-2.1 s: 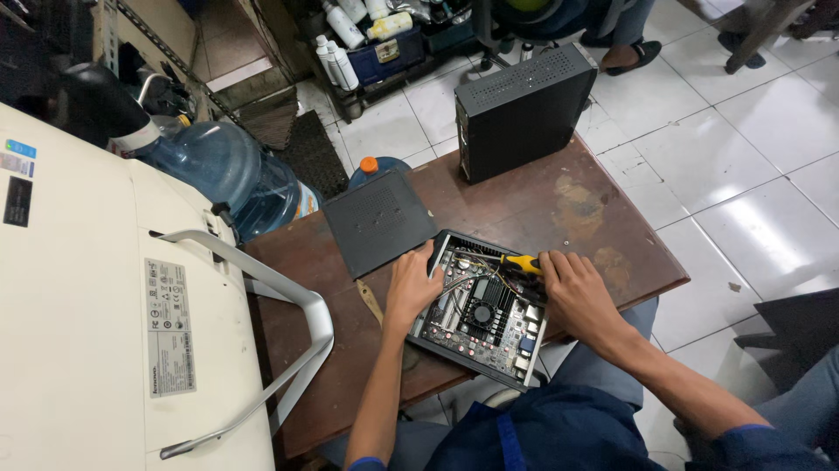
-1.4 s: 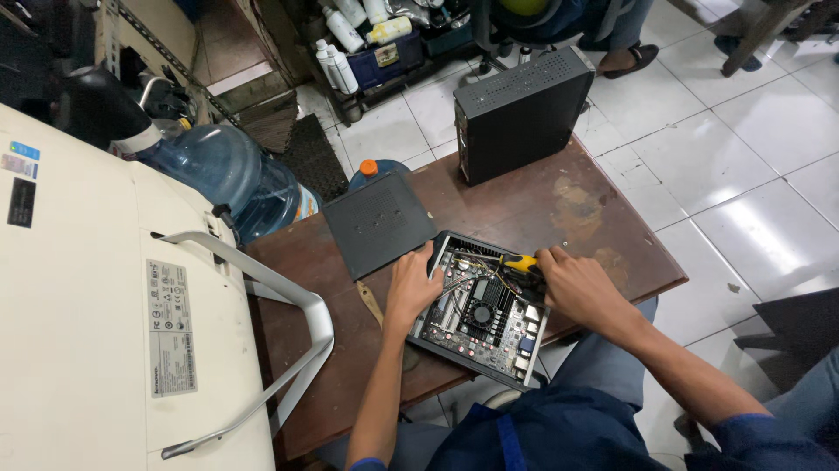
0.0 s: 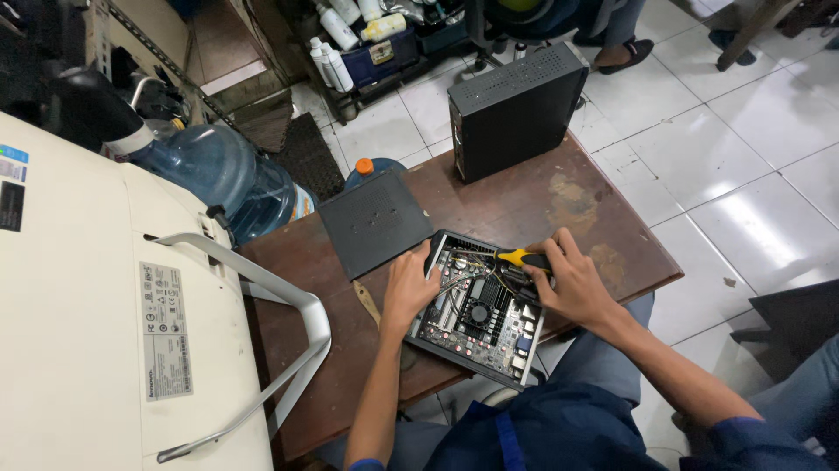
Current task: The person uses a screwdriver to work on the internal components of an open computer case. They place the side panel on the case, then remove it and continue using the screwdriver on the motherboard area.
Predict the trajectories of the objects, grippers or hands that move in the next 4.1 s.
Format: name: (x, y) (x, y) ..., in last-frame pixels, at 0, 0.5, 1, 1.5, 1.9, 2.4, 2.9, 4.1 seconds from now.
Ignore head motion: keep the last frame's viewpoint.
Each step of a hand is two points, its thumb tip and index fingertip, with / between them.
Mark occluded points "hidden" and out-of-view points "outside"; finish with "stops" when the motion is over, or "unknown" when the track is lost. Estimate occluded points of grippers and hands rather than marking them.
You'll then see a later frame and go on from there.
yellow and black screwdriver: (511, 256) (568, 240) (620, 245) (618, 246) (583, 222) (563, 232) (563, 216) (532, 226)
left hand: (436, 267)/(429, 242) (436, 265)/(428, 242) (437, 265)/(425, 237) (431, 254)/(426, 241) (427, 256)/(428, 242) (423, 247)/(430, 236) (432, 247)/(441, 238) (460, 262)/(466, 245)
right hand: (528, 266)/(529, 251) (593, 252)/(595, 237) (646, 264)/(637, 248) (610, 263)/(604, 240) (567, 241)/(581, 228) (564, 253)/(565, 245) (556, 234)/(563, 228) (517, 244)/(521, 238)

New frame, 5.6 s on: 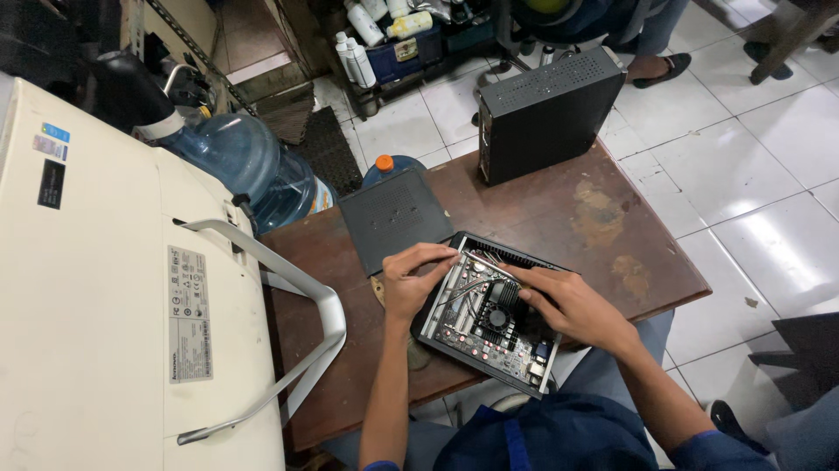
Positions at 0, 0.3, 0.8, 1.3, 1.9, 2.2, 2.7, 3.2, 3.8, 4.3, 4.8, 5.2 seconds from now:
yellow and black screwdriver: (513, 275) (511, 282) (518, 285) (520, 292) (519, 293) (517, 294) (519, 306) (519, 306) (529, 333) (499, 337) stops
left hand: (460, 255)/(455, 254) (461, 261)/(459, 259) (465, 266)/(462, 265) (470, 272)/(468, 270) (476, 285)/(477, 260) (489, 298)/(494, 270) (504, 303)/(504, 293) (498, 299)/(497, 292) (441, 298)/(429, 273) (437, 304)/(431, 282) stops
right hand: (521, 288)/(497, 266) (518, 295)/(498, 273) (522, 293)/(499, 272) (522, 301)/(502, 283) (526, 302)/(505, 283) (524, 306)/(504, 287) (519, 319)/(502, 295) (529, 327)/(519, 295) (546, 347)/(530, 324) (519, 353)/(506, 332) (512, 352)/(500, 332) (510, 354)/(498, 334)

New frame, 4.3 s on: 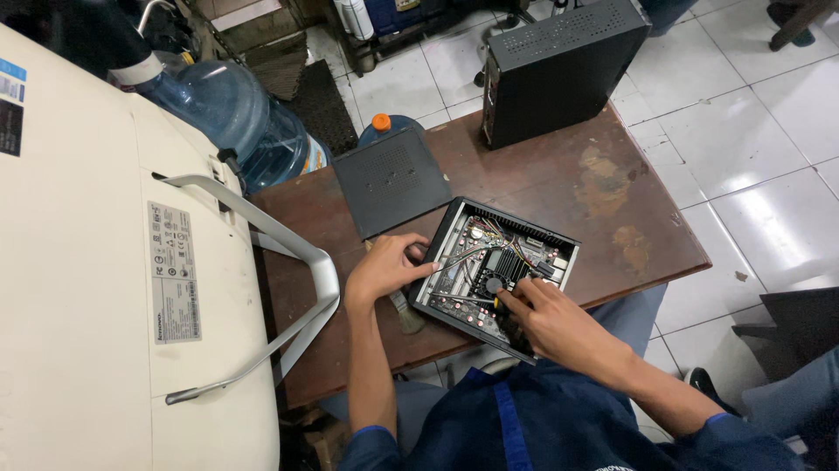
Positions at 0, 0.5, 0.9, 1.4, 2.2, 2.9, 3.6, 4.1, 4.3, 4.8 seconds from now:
right hand: (515, 319)/(502, 299) (508, 319)/(497, 298) (506, 320)/(495, 300) (503, 324)/(495, 307) (514, 335)/(492, 295) (499, 312)/(487, 302) (507, 327)/(491, 313) (513, 318)/(503, 302) (517, 326)/(507, 308) (525, 325)/(518, 297)

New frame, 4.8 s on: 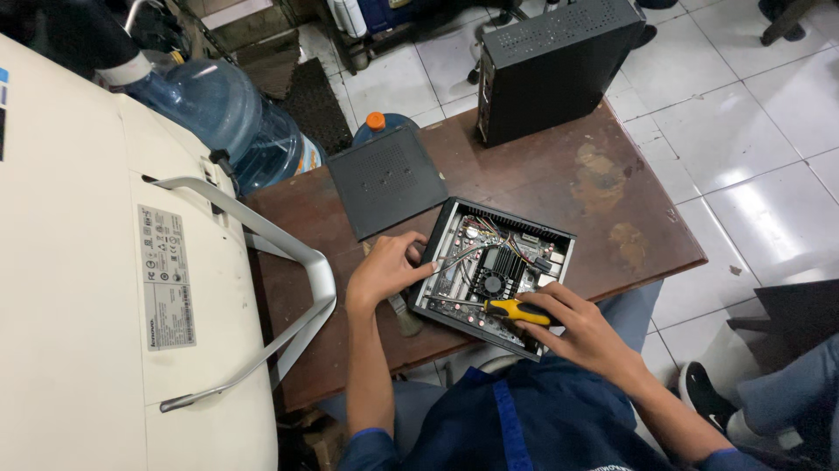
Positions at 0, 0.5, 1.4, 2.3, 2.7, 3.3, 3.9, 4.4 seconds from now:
right hand: (522, 325)/(514, 297) (543, 325)/(542, 309) (554, 324)/(540, 306) (558, 326)/(551, 294) (561, 335)/(547, 292) (559, 328)/(542, 296) (556, 333)/(544, 298) (550, 329)/(550, 291)

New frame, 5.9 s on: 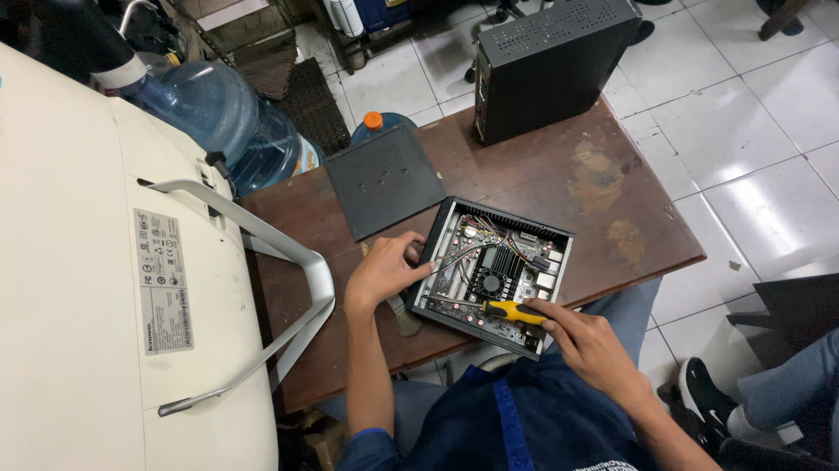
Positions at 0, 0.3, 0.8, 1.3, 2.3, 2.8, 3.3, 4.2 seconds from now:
right hand: (546, 323)/(527, 301) (551, 334)/(528, 297) (540, 331)/(531, 304) (548, 334)/(557, 321) (548, 339)/(535, 291) (552, 329)/(542, 299) (549, 317)/(537, 297) (543, 334)/(539, 290)

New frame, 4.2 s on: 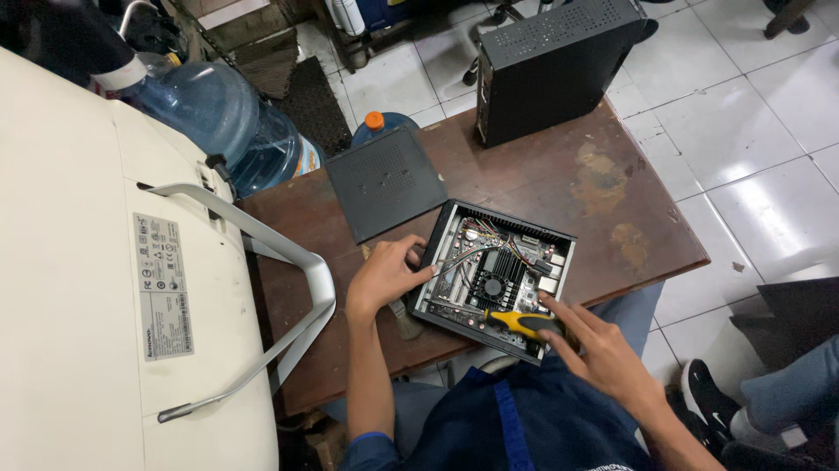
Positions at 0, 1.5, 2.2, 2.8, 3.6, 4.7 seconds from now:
right hand: (544, 338)/(540, 294) (546, 331)/(537, 312) (556, 333)/(546, 306) (551, 325)/(552, 305) (556, 334)/(543, 301) (546, 326)/(536, 299)

